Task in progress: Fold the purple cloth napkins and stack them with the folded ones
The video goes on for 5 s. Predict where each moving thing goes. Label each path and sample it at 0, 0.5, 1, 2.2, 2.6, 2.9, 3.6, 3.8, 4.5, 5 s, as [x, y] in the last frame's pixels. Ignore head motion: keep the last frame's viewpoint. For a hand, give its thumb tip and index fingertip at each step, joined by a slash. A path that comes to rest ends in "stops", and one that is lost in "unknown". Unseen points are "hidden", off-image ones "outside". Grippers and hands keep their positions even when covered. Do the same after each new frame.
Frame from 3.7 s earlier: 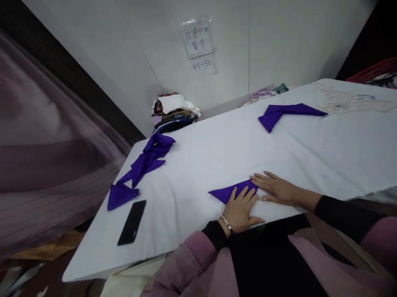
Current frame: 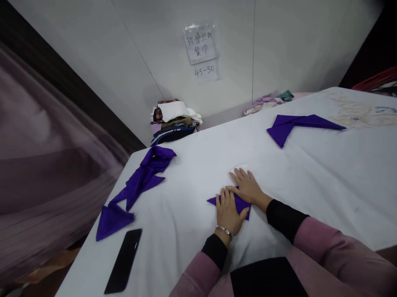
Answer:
purple cloth napkin: [238, 202] [239, 197] [239, 198] [238, 200] [238, 198] [239, 196] [245, 209] stops
left hand: [247, 207]/[232, 188] [249, 207]/[232, 189] [238, 205]/[230, 188] [235, 189]/[226, 179] [239, 190]/[228, 180] [236, 190]/[227, 181] [241, 186]/[236, 183] [242, 184]/[239, 182] [241, 182]/[240, 184] [240, 182]/[239, 183]

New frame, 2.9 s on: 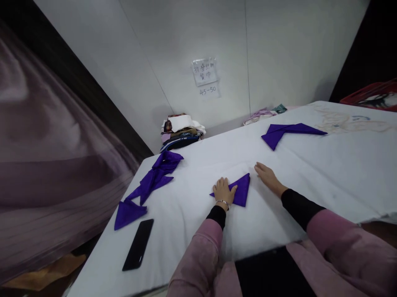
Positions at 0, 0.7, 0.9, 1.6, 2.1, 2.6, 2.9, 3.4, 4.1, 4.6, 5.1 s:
purple cloth napkin: [238, 191] [243, 202] stops
left hand: [235, 185]/[227, 179] [239, 181]/[236, 180] [240, 180]/[238, 180] [239, 178]/[239, 181] [239, 178]/[238, 180] [239, 179]/[238, 180] [238, 181]/[236, 178] [251, 194]/[245, 182] [252, 195]/[245, 182] [252, 194]/[245, 182] [257, 208]/[246, 191]
right hand: [253, 169]/[254, 164] [247, 180]/[245, 175] [248, 181]/[244, 174] [246, 181]/[243, 169] [243, 180]/[240, 170] [244, 180]/[239, 169] [243, 179]/[239, 169] [241, 177]/[239, 168] [228, 175]/[225, 169] stops

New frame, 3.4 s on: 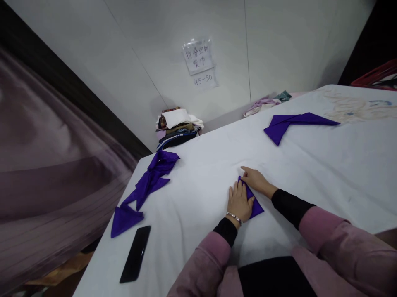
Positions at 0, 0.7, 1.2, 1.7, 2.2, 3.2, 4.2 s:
left hand: [254, 198]/[246, 184] [254, 199]/[247, 184] [254, 198]/[246, 184] [261, 215]/[248, 195] [263, 223]/[247, 199] stops
right hand: [242, 177]/[240, 167] [228, 176]/[225, 169] [225, 178]/[223, 170] [226, 178]/[224, 169] [229, 170]/[229, 163] [240, 188]/[240, 180] [244, 182]/[245, 183]

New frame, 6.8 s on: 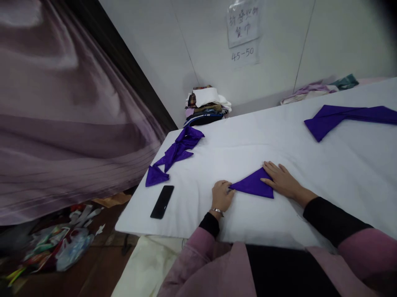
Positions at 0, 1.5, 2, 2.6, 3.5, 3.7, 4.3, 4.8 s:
left hand: [233, 190]/[232, 184] [226, 189]/[234, 188] [230, 190]/[234, 189] [230, 186]/[232, 189] [251, 182]/[249, 173] [266, 191]/[255, 174] [249, 194]/[237, 179] [275, 191]/[263, 173]

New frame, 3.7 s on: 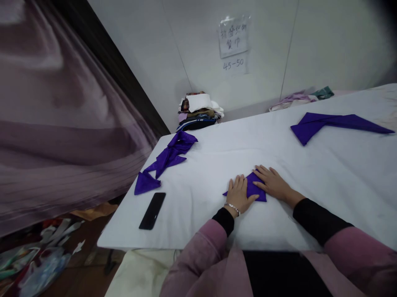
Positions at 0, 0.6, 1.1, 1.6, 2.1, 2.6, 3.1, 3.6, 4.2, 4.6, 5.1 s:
left hand: [259, 195]/[248, 178] [243, 198]/[231, 183] [267, 194]/[256, 177] [269, 188]/[260, 173] [272, 190]/[260, 173] [273, 190]/[261, 173] [271, 187]/[261, 173] [272, 184]/[261, 170] [273, 185]/[263, 171] [272, 188]/[264, 169] [255, 196]/[244, 180]
right hand: [255, 183]/[251, 171] [254, 183]/[250, 171] [257, 178]/[251, 168] [262, 176]/[254, 163] [263, 169]/[264, 174] [257, 166]/[263, 171] [258, 166]/[263, 172] [259, 165]/[261, 173] [259, 163]/[263, 166] [257, 177]/[253, 165] [256, 180]/[252, 167]

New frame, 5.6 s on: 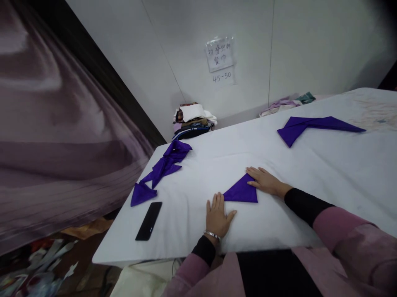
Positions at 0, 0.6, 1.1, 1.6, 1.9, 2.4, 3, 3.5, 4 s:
purple cloth napkin: [242, 191] [242, 190] [236, 186] [234, 189] [235, 188] [236, 187] [238, 191] [236, 191] [244, 188]
left hand: [234, 211]/[224, 195] [244, 207]/[238, 190] [236, 198]/[241, 187] [255, 191]/[246, 177] unknown
right hand: [248, 183]/[244, 171] [248, 183]/[244, 171] [248, 184]/[244, 173] [249, 188]/[245, 175] [254, 186]/[248, 173] [255, 182]/[253, 169] [250, 185]/[250, 188] [246, 186]/[250, 190] [252, 183]/[247, 176]

